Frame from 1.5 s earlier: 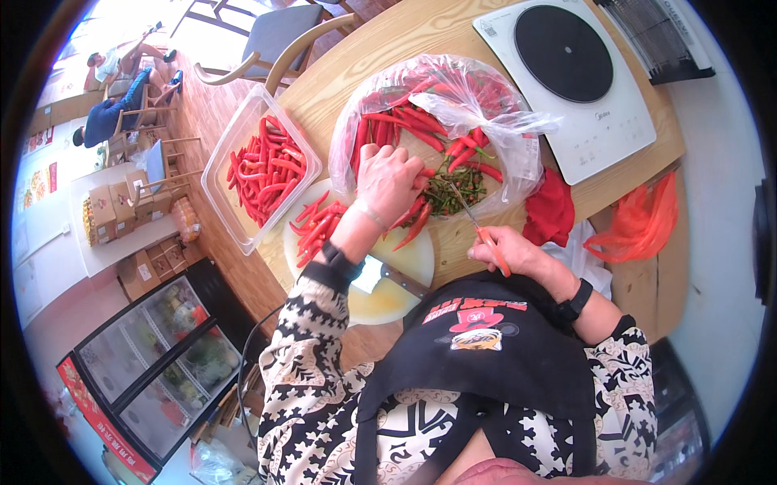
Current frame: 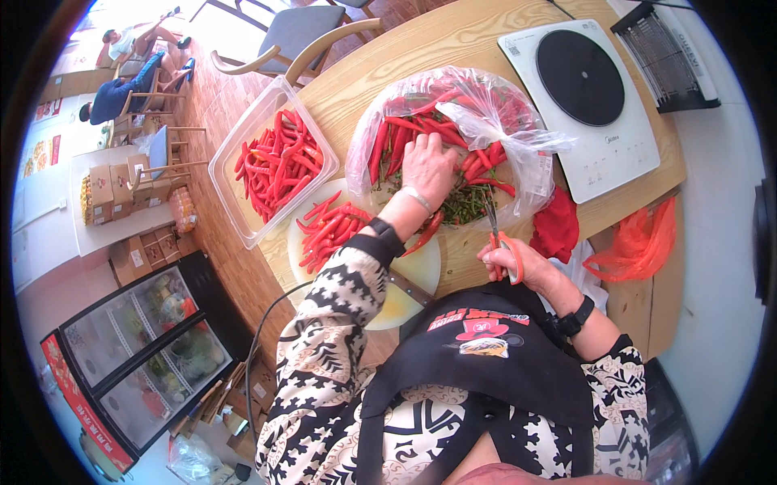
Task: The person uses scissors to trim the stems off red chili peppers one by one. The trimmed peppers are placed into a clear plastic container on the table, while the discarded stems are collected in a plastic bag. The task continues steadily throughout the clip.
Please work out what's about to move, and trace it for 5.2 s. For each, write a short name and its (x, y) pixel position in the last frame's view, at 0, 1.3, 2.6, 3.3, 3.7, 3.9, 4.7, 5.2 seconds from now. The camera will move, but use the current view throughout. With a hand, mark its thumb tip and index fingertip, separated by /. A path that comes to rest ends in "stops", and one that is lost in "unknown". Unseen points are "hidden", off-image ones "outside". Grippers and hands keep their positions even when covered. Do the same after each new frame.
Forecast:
orange-handled scissors: (498, 238) (488, 239) (488, 243) (500, 240) (517, 239) (510, 245) (477, 243) (478, 253)
handful of red chili peppers: hidden (397, 122) (268, 183) hidden hidden hidden hidden hidden
handful of red chili peppers: hidden hidden hidden hidden hidden (453, 169) (441, 210) (447, 220)
left hand: (447, 167)/(450, 158) (412, 115)/(413, 126) (247, 184)/(262, 175) (452, 175)/(448, 158) (478, 176)/(478, 161) (455, 176)/(452, 165) (442, 222)/(441, 206) (446, 230)/(451, 219)
right hand: (486, 258)/(481, 260) (477, 259)/(473, 261) (476, 260)/(475, 264) (498, 257)/(491, 268) (507, 252)/(502, 261) (497, 263)/(497, 268) (463, 260)/(472, 260) (465, 273)/(473, 280)

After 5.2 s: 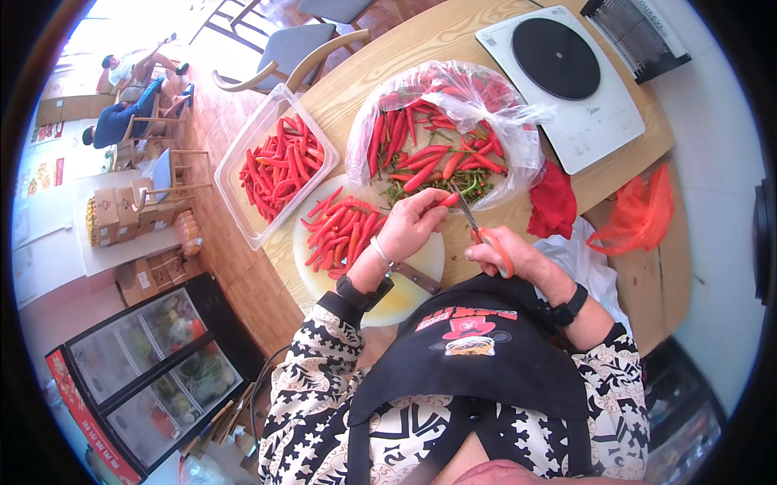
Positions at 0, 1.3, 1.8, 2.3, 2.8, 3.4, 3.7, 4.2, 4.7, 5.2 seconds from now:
orange-handled scissors: (478, 232) (464, 235) (496, 209) (477, 215) (471, 220) (480, 215) (479, 216) (456, 229) (463, 223) (479, 228)
handful of red chili peppers: (446, 201) (419, 201) (424, 163) (432, 170) (424, 196) hidden hidden hidden hidden hidden
handful of red chili peppers: hidden hidden hidden hidden hidden (435, 157) (436, 157) (401, 174) (419, 187) (429, 165)
left hand: (445, 211)/(449, 201) (418, 199)/(424, 193) (430, 164)/(436, 159) (438, 175)/(433, 164) (428, 201)/(429, 191) (413, 164)/(409, 159) (433, 165)/(423, 158) (399, 179)/(400, 167) (418, 194)/(418, 182) (431, 166)/(431, 165)
right hand: (468, 251)/(476, 260) (449, 254)/(455, 260) (491, 222)/(491, 242) (462, 229)/(469, 230) (462, 235)/(470, 241) (469, 231)/(474, 244) (467, 233)/(475, 245) (444, 247)/(447, 253) (447, 240)/(452, 242) (468, 244)/(478, 256)

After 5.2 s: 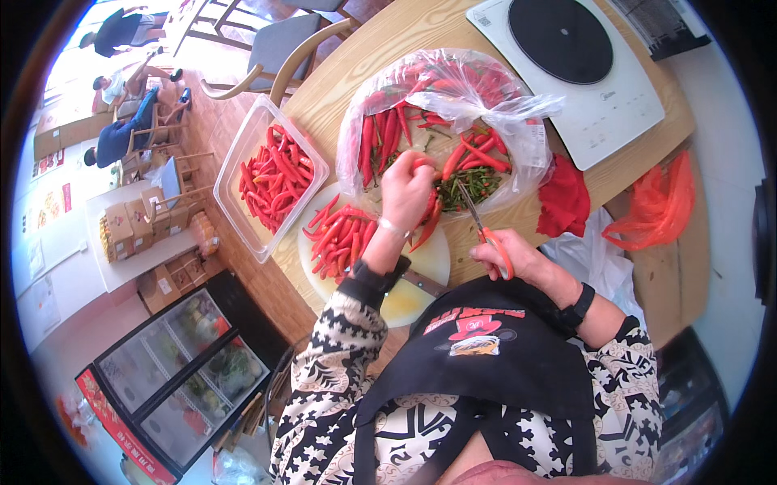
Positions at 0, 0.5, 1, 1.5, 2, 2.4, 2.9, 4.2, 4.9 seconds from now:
orange-handled scissors: (483, 232) (480, 225) (469, 223) (481, 221) (509, 229) (478, 228) (473, 230) (477, 228) (472, 233)
handful of red chili peppers: (424, 167) (403, 148) (415, 184) (400, 185) (479, 157) (420, 185) (432, 197) (416, 212) (415, 217)
left hand: (427, 167)/(427, 166) (405, 139)/(403, 140) (411, 177)/(414, 181) (404, 169)/(407, 162) (475, 171)/(465, 160) (430, 193)/(418, 187) (440, 207)/(425, 206) (421, 223)/(414, 222) (424, 231)/(420, 235)
right hand: (472, 250)/(483, 261) (467, 247)/(476, 256) (450, 239)/(458, 244) (473, 235)/(474, 248) (495, 243)/(499, 257) (467, 246)/(473, 245) (465, 248)/(478, 246) (471, 248)/(479, 233) (466, 259)/(472, 249)

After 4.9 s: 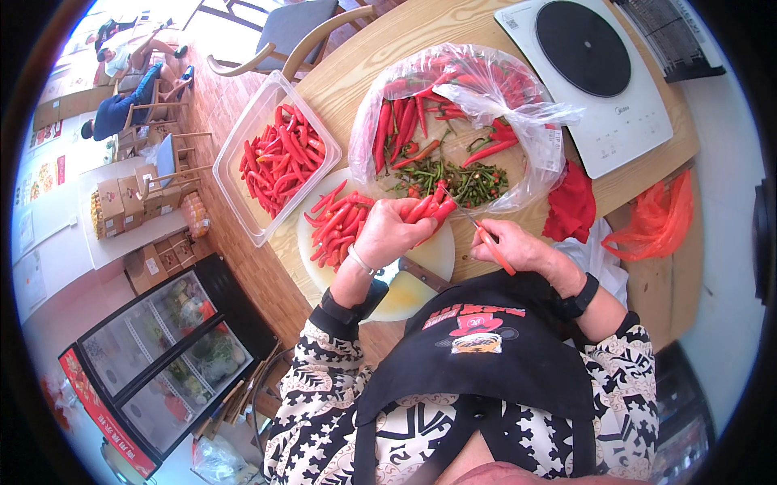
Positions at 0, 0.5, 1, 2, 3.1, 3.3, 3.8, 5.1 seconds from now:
orange-handled scissors: (481, 230) (486, 228) (518, 185) (494, 216) (513, 213) (507, 219) (495, 218) (493, 221)
handful of red chili peppers: (430, 209) (422, 213) (316, 154) hidden hidden hidden hidden hidden
handful of red chili peppers: hidden hidden hidden (440, 191) (493, 146) (469, 154) (457, 183) (460, 198)
left hand: (437, 224)/(432, 227) (414, 216)/(414, 201) (339, 153)/(328, 133) (448, 176)/(452, 183) (495, 154)/(485, 143) (475, 162)/(466, 151) (456, 189)/(453, 182) (462, 204)/(465, 193)
right hand: (473, 255)/(478, 246) (483, 251)/(485, 261) (504, 192)/(502, 200) (481, 235)/(486, 233) (503, 230)/(503, 242) (495, 236)/(498, 244) (484, 235)/(489, 232) (484, 241)/(488, 235)

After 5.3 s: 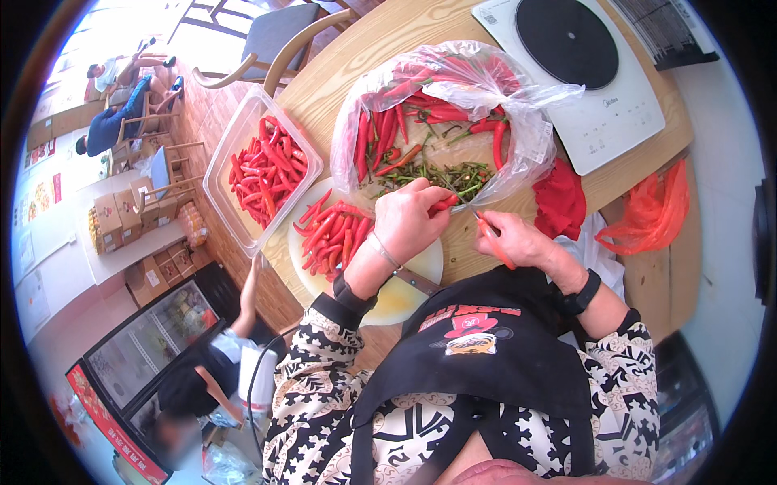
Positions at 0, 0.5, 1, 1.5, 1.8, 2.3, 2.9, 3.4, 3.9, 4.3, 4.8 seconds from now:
orange-handled scissors: (483, 224) (483, 218) (503, 179) (486, 209) (479, 218) (483, 221) (468, 230) (462, 241) (481, 201) (464, 219) (515, 182)
handful of red chili peppers: (443, 204) (268, 170) hidden hidden hidden hidden hidden hidden hidden hidden hidden
handful of red chili peppers: hidden hidden (466, 125) (424, 166) (431, 190) (432, 206) (425, 209) (424, 194) (342, 227) hidden hidden
left hand: (445, 208)/(447, 200) (279, 170)/(268, 159) (441, 101)/(456, 120) (425, 151)/(430, 147) (437, 193)/(443, 188) (437, 198)/(445, 194) (437, 221)/(434, 180) (427, 213)/(403, 164) (351, 241)/(330, 209) (441, 210)/(424, 183) (452, 159)/(442, 141)
right hand: (477, 243)/(485, 241) (476, 233)/(469, 244) (492, 194)/(488, 203) (475, 234)/(480, 239) (468, 240)/(474, 236) (476, 244)/(486, 251) (463, 255)/(470, 254) (470, 266)/(474, 279) (475, 207)/(456, 220) (470, 241)/(457, 252) (507, 190)/(502, 199)

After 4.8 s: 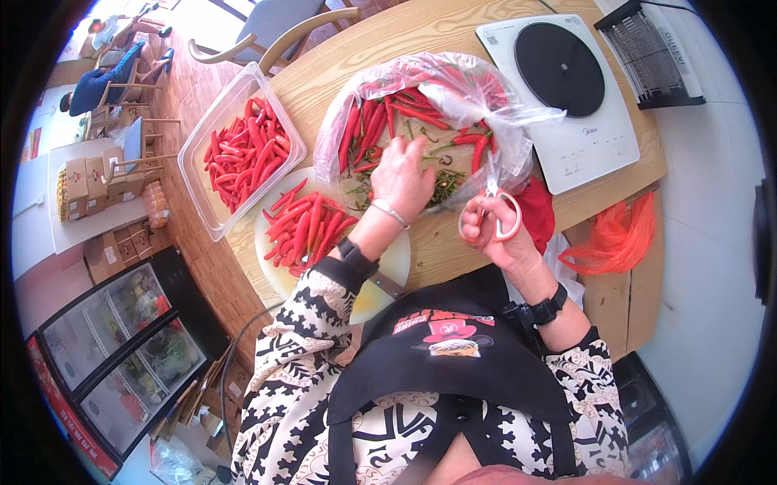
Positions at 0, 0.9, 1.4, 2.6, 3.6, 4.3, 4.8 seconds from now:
orange-handled scissors: (492, 194) (517, 227) (543, 128) (563, 169) (474, 249) (462, 225) (457, 243)
clear plastic bag of chilies: (424, 129) (429, 130) (434, 126) (436, 151) (442, 157) stops
handful of red chili peppers: hidden hidden hidden (399, 150) (374, 183) (387, 188) (374, 207)
left hand: (432, 166)/(424, 148) (502, 149)/(500, 133) (349, 126)/(334, 105) (398, 173)/(397, 153) (387, 186)/(385, 170) (404, 195)/(401, 178) (391, 212)/(387, 197)
right hand: (483, 200)/(477, 209) (495, 241)/(500, 245) (515, 135)/(525, 132) (543, 185)/(541, 179) (456, 268)/(463, 262) (448, 246)/(457, 242) (461, 267)/(475, 277)

